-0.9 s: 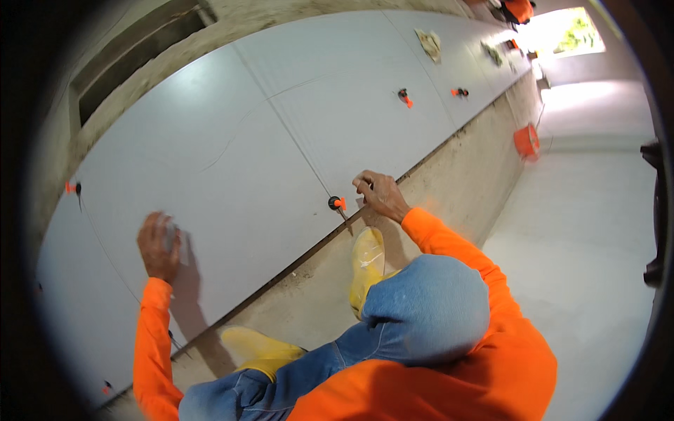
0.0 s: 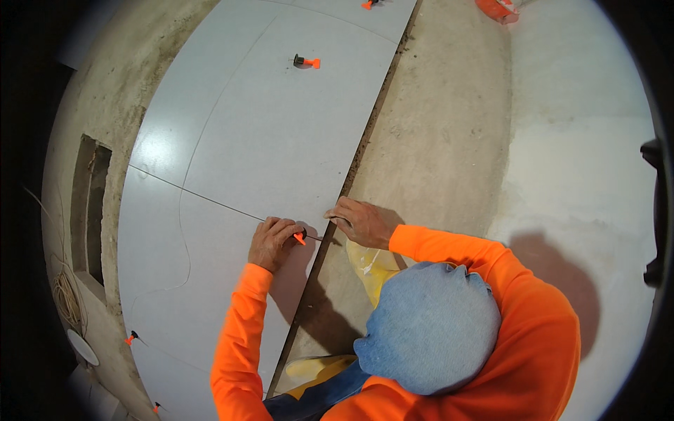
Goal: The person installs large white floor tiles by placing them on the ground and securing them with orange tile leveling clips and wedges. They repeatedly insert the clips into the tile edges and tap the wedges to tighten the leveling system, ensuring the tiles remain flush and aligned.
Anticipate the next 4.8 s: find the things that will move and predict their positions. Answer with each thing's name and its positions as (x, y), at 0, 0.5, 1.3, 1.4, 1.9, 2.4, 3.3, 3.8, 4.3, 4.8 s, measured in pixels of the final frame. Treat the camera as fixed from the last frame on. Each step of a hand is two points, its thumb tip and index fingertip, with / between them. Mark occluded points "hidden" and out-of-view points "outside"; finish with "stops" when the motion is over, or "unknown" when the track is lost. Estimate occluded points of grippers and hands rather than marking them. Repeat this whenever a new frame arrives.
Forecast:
orange and black tile leveling clip: (299, 236) (299, 234) (287, 237) (288, 237) (286, 237) (292, 234) (296, 240) (308, 225) (306, 230) (332, 236)
left hand: (294, 241)/(302, 228) (301, 241)/(298, 230) (291, 240)/(286, 229) (291, 239)/(285, 230) (295, 235)/(285, 231) (304, 235)/(289, 230) (301, 242)/(288, 237) (315, 229)/(302, 219) (313, 232)/(301, 223) (340, 240)/(329, 235)
right hand: (337, 221)/(330, 215) (340, 231)/(333, 226) (331, 251)/(325, 229) (331, 248)/(327, 226) (330, 241)/(329, 230) (320, 225)/(314, 216) (301, 239)/(295, 235) (308, 225)/(305, 219) (310, 230)/(305, 225) (339, 234)/(331, 229)

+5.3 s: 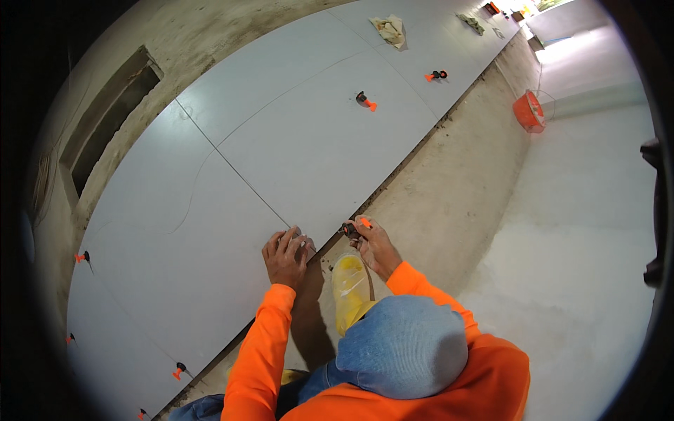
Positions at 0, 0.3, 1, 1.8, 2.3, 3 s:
orange and black tile leveling clip: (357, 227) (357, 143) (357, 143) (333, 155) stops
left hand: (305, 247)/(302, 238) (297, 246)/(298, 232) (167, 346)/(159, 336) (187, 360)/(180, 358) (191, 357)/(185, 358) (184, 349)/(188, 359)
right hand: (358, 223)/(355, 219) (370, 198)/(376, 189) (357, 145)/(371, 126) (335, 161)/(337, 141) (338, 155)/(340, 140) (338, 153)/(338, 137)

